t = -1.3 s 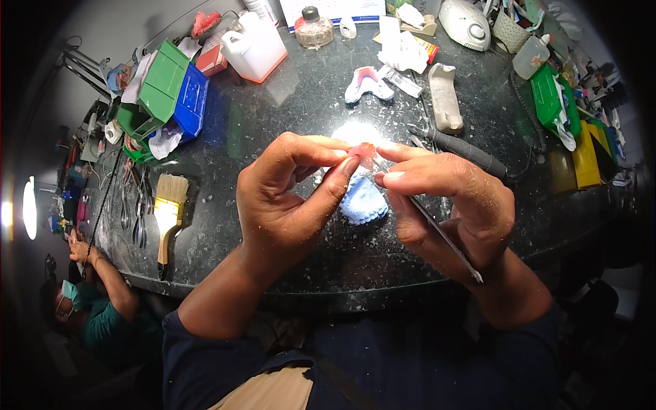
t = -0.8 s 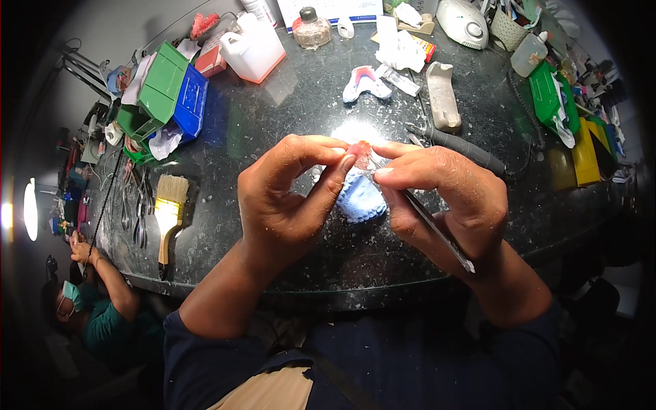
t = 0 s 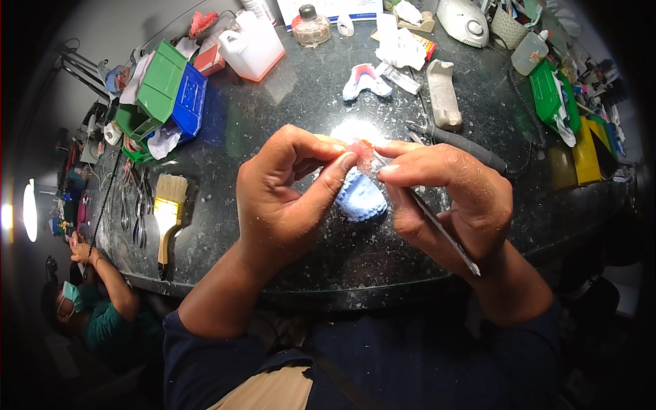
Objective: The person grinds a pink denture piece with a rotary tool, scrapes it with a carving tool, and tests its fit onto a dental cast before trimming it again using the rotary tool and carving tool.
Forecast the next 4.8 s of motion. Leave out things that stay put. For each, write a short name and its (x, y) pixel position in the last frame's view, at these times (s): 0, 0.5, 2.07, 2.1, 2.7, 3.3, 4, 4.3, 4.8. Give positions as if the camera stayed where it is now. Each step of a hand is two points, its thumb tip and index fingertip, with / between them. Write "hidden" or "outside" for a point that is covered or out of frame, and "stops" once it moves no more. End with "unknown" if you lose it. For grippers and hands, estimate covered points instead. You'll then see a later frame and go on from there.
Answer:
pink denture piece: (361, 155) (361, 153) (362, 154) (361, 154) (380, 170) (385, 175) (381, 146) (383, 149) (373, 163)
metal carving tool: (427, 213) (428, 213) (433, 205) (433, 191) (438, 188) (439, 185) (437, 172) (437, 174) (429, 183)
left hand: (344, 159)/(335, 151) (348, 160)/(335, 152) (348, 158)/(336, 150) (347, 156)/(336, 148) (363, 188)/(351, 163) (368, 195)/(361, 176) (353, 158)/(356, 142) (361, 163)/(366, 147) (347, 151)/(351, 152)
right hand: (396, 175)/(394, 167) (395, 178)/(391, 168) (407, 174)/(400, 162) (412, 166)/(403, 152) (389, 185)/(393, 157) (394, 180)/(392, 149) (390, 154)/(393, 138) (389, 156)/(395, 139) (386, 167)/(389, 149)

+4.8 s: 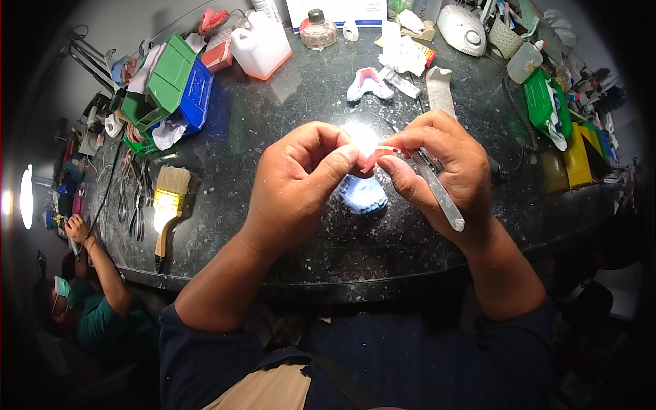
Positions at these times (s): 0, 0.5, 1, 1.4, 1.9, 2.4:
metal carving tool: (428, 177) (444, 163) (432, 190) (429, 191) (428, 191) (425, 203)
left hand: (354, 146)/(357, 147) (357, 157)/(346, 148) (354, 163)/(344, 153) (352, 162)/(344, 151) (354, 163)/(345, 151) (357, 165)/(347, 153)
right hand: (389, 161)/(392, 145) (408, 138)/(403, 117) (392, 172)/(400, 153) (393, 171)/(397, 158) (399, 171)/(400, 161) (396, 174)/(398, 166)

